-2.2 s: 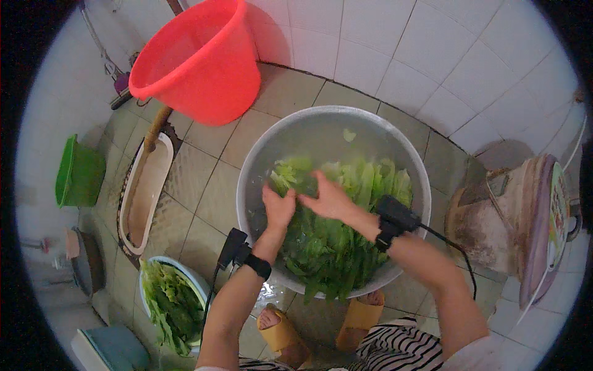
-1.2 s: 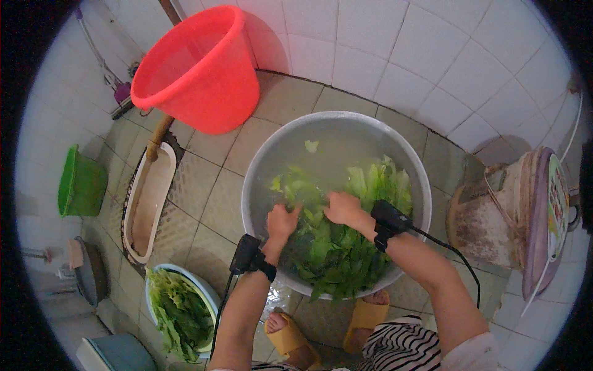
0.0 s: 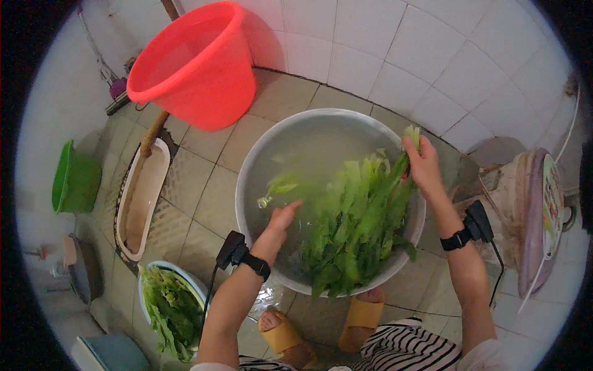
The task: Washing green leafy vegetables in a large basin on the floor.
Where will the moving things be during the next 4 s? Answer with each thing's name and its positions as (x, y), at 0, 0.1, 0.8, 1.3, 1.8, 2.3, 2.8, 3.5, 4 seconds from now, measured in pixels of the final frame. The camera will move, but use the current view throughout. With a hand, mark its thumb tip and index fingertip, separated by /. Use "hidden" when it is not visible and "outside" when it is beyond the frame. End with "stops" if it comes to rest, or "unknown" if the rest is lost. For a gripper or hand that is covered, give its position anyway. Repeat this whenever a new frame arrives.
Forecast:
bunch of leafy greens: (385, 199) (397, 199) (339, 219) (330, 226) (320, 216) (328, 221) (328, 224) (328, 218) (322, 221)
left hand: (300, 202)/(294, 209) (313, 197)/(303, 203) (313, 204)/(310, 195) (296, 199)/(291, 197) (283, 159)/(273, 158) (305, 183)/(296, 174) (305, 188)/(298, 180) (298, 189)/(298, 181) (288, 179)/(284, 177)
right hand: (406, 139)/(406, 141) (416, 137)/(420, 133) (345, 173)/(348, 175) (336, 188)/(343, 180) (332, 166)/(339, 158) (338, 180)/(343, 174) (321, 181)/(325, 173) (329, 166)/(330, 160) (313, 188)/(318, 177)

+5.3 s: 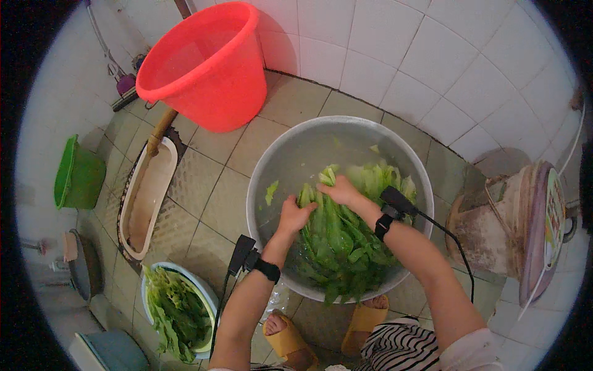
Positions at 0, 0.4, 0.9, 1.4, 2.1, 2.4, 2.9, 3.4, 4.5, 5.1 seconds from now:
bunch of leafy greens: (334, 232) (328, 231) (339, 237) (328, 208) (125, 311) (170, 313) stops
bunch of leafy greens: hidden hidden hidden hidden (311, 238) (311, 238) (311, 238) (325, 225) (323, 241) (323, 230)
left hand: (312, 201)/(306, 198) (311, 201)/(306, 192) (325, 208)/(315, 203) (336, 198)/(310, 144) (130, 300)/(121, 274) (179, 315)/(157, 305) (166, 279)/(150, 259) (323, 189)/(303, 173) (299, 198)/(286, 189) (307, 187)/(299, 184)
right hand: (316, 185)/(322, 181) (319, 187)/(316, 185) (311, 201)/(316, 196) (291, 144)/(292, 135) (314, 165)/(309, 155) (318, 173)/(314, 166) (373, 154)/(367, 147) (339, 175)/(348, 163) (338, 210)/(341, 193) (332, 183)/(337, 186)

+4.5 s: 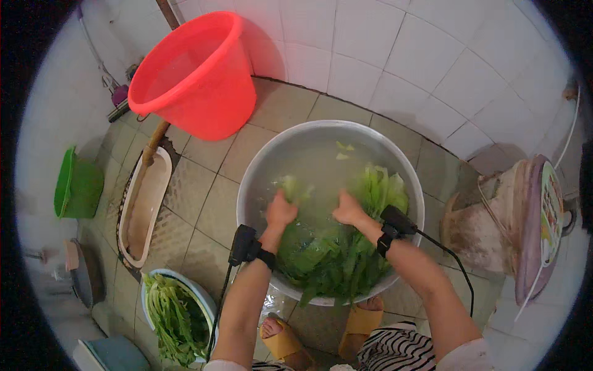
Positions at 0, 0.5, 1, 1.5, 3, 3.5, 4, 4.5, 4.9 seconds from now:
bunch of leafy greens: (320, 241) (319, 229) (316, 239) (308, 236) (320, 235) (333, 235) (330, 236) (323, 234) (324, 238)
left hand: (295, 198)/(282, 190) (301, 188)/(293, 185) (301, 200)/(296, 196) (304, 207)/(300, 194) (304, 201)/(305, 197) (329, 192)/(320, 186) (327, 202)/(322, 194) (307, 202)/(305, 192) (310, 206)/(302, 195)
right hand: (334, 210)/(337, 192) (326, 183)/(332, 186) (328, 201)/(331, 195) (296, 191)/(300, 188) (358, 186)/(357, 180) (346, 192)/(352, 184) (349, 190)/(352, 185) (341, 180)/(340, 176) (341, 204)/(342, 195)

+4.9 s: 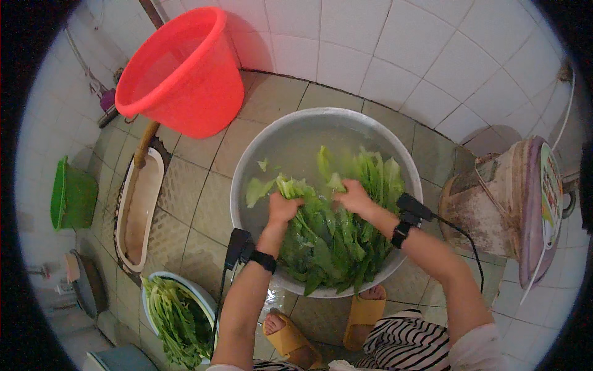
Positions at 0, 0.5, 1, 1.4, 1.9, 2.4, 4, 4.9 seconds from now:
bunch of leafy greens: (320, 232) (318, 230) (321, 230) (323, 229) (326, 233) (327, 233) (176, 327) (181, 325)
left hand: (303, 201)/(295, 189) (296, 196)/(291, 187) (304, 200)/(302, 189) (308, 197)/(304, 187) (320, 207)/(312, 192) (323, 215)/(314, 200) (171, 328)/(152, 310) (261, 251)/(252, 224)
right hand: (335, 196)/(336, 187) (317, 185)/(322, 173) (325, 190)/(322, 187) (315, 180)/(317, 172) (312, 187)/(309, 182) (313, 193)/(312, 186) (324, 183)/(321, 181) (364, 158)/(362, 153)

